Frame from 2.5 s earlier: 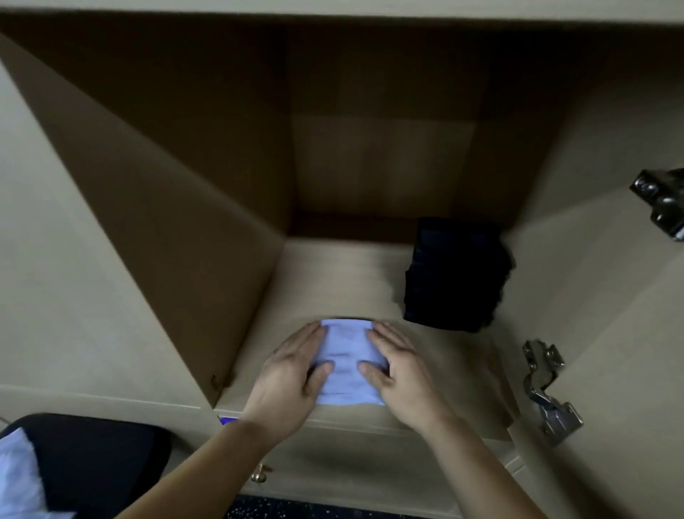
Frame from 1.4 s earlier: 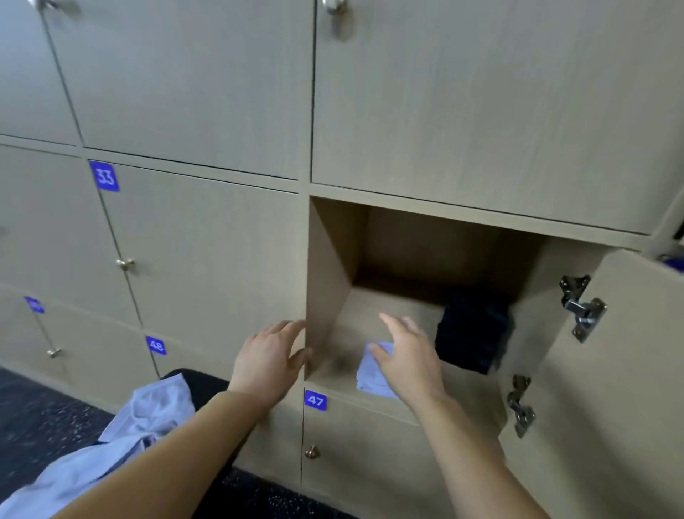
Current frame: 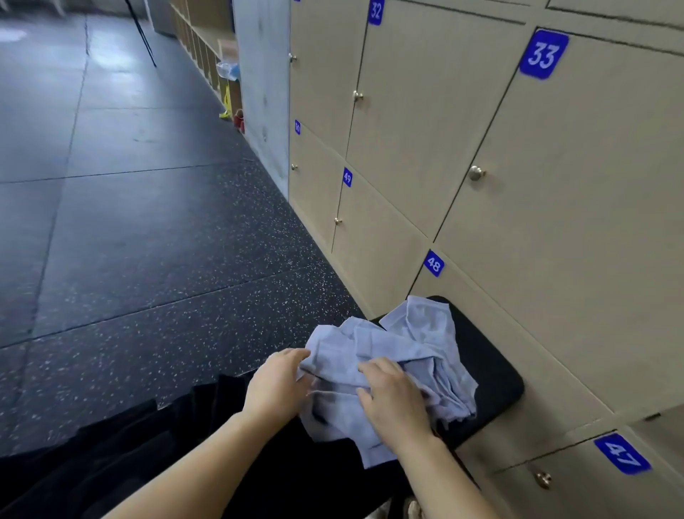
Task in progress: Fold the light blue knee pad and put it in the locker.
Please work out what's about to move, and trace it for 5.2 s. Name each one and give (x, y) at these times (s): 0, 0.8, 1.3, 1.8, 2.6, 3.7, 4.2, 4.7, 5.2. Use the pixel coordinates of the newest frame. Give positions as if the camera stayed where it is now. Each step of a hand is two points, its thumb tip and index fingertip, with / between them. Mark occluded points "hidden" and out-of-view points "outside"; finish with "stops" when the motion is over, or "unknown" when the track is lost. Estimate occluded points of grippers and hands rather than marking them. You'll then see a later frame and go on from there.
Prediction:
light blue knee pad: (376, 351) (370, 340) (417, 315) outside outside outside outside outside outside
left hand: (311, 370)/(308, 346) (300, 363)/(300, 335) (376, 282)/(372, 295) outside unknown
right hand: (359, 392)/(359, 379) (335, 349)/(326, 349) (458, 275)/(455, 280) unknown

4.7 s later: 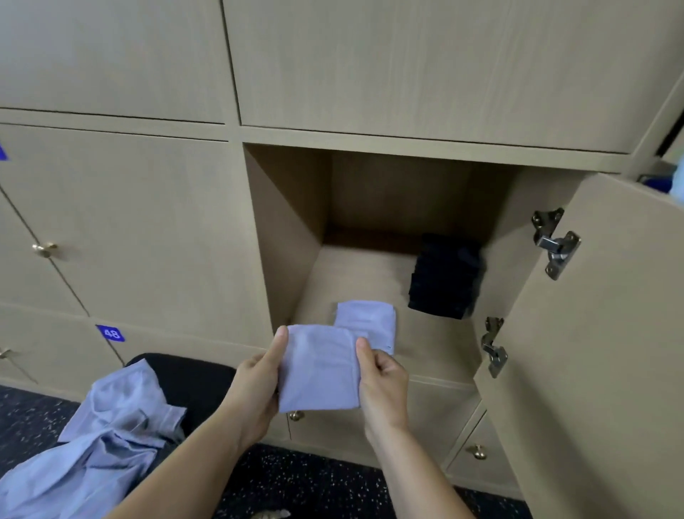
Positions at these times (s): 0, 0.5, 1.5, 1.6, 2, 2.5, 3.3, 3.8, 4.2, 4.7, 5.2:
light blue knee pad: (318, 368) (363, 333) (365, 340) (366, 342) (367, 335) (376, 310) stops
left hand: (290, 330)/(307, 353) (339, 316)/(341, 320) (357, 322)/(346, 306) (354, 322)/(344, 305) (355, 314)/(342, 297) (250, 341)/(237, 313) outside outside outside outside outside
right hand: (358, 338)/(359, 369) (387, 320)/(387, 326) (382, 329)/(387, 310) (383, 330)/(387, 311) (387, 320)/(390, 300) (323, 334)/(328, 298) outside outside/(52, 503) outside outside outside

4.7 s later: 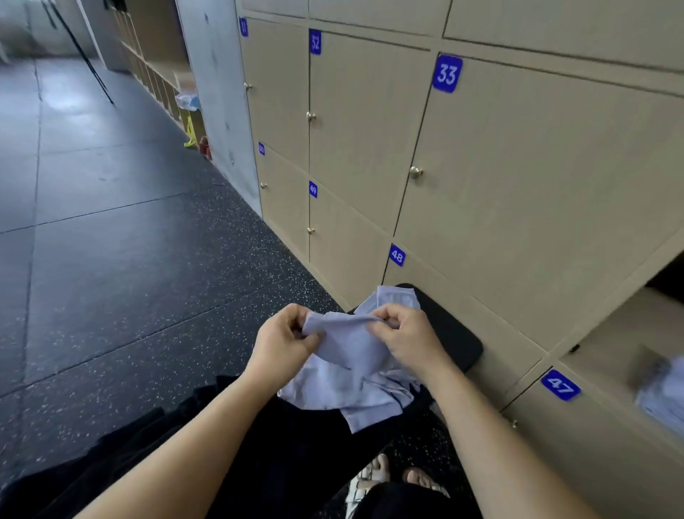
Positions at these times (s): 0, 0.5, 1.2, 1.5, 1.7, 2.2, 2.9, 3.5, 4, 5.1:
light blue knee pad: (347, 340) (472, 267) (556, 250) (640, 220) outside (664, 248) outside outside outside outside
left hand: (317, 338)/(312, 333) (450, 147)/(444, 163) (552, 167)/(549, 189) (641, 111)/(624, 138) outside (668, 171)/(657, 183) outside outside outside outside
right hand: (369, 325)/(368, 330) (504, 255)/(493, 249) (675, 221)/(647, 210) outside outside outside outside outside outside outside

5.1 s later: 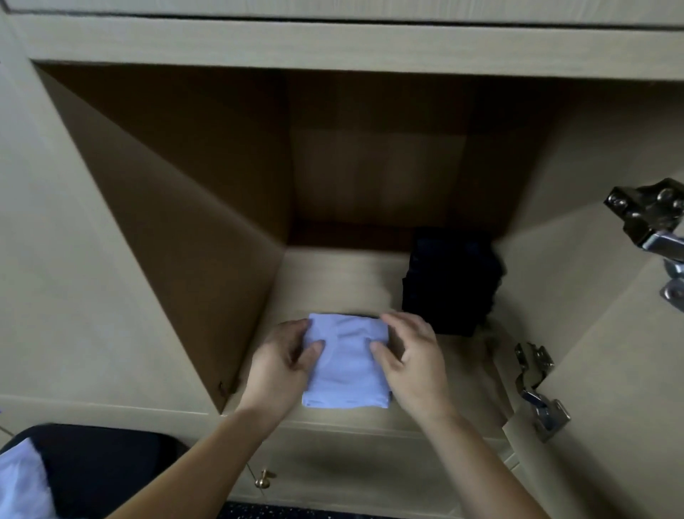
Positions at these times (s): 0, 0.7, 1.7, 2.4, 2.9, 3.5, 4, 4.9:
light blue knee pad: (346, 361) (348, 362) (345, 339) stops
left hand: (322, 340)/(318, 331) (327, 361)/(317, 330) outside outside outside outside unknown
right hand: (373, 340)/(380, 318) (371, 357)/(375, 336) outside/(21, 486) outside outside outside unknown

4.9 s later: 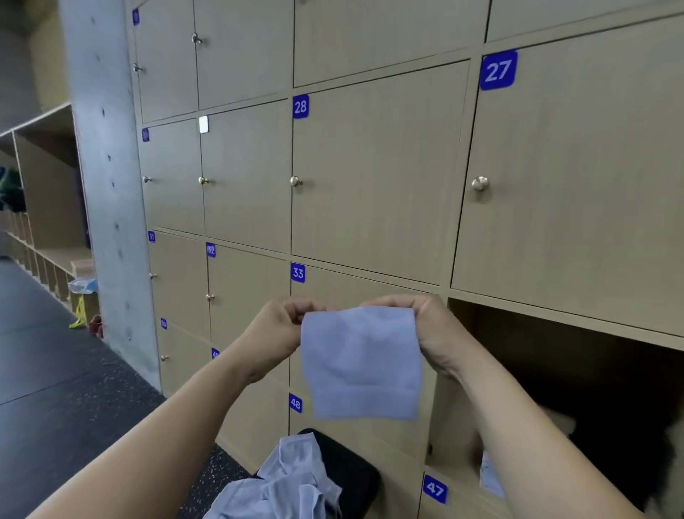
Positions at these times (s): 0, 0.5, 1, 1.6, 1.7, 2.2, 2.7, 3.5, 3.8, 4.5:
light blue knee pad: (360, 362) (378, 370) (392, 385) (427, 415) (431, 414) (502, 462) (513, 472) (522, 463) (524, 471) (522, 462)
left hand: (319, 334)/(335, 326) (329, 333)/(350, 336) (363, 332)/(373, 345) (412, 363)/(416, 384) (411, 372)/(421, 396) (476, 405)/(493, 430) (486, 448)/(485, 459) (508, 437)/(504, 429) (515, 448)/(506, 434) (507, 437)/(496, 427)
right hand: (377, 321)/(360, 314) (402, 334)/(390, 328) (445, 354)/(418, 333) (433, 381)/(448, 403) (447, 385)/(467, 414) (537, 440)/(544, 482) (544, 471)/(548, 494) (536, 466)/(540, 441) (535, 463)/(543, 448) (551, 456)/(552, 439)

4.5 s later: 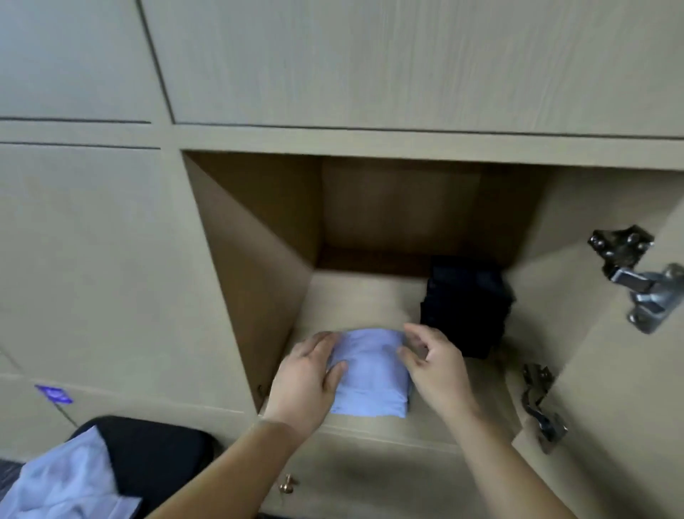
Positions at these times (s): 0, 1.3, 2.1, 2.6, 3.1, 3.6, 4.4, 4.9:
light blue knee pad: (369, 371) (323, 422) stops
left hand: (344, 360)/(336, 338) outside outside outside unknown
right hand: (401, 351)/(401, 328) outside outside outside unknown

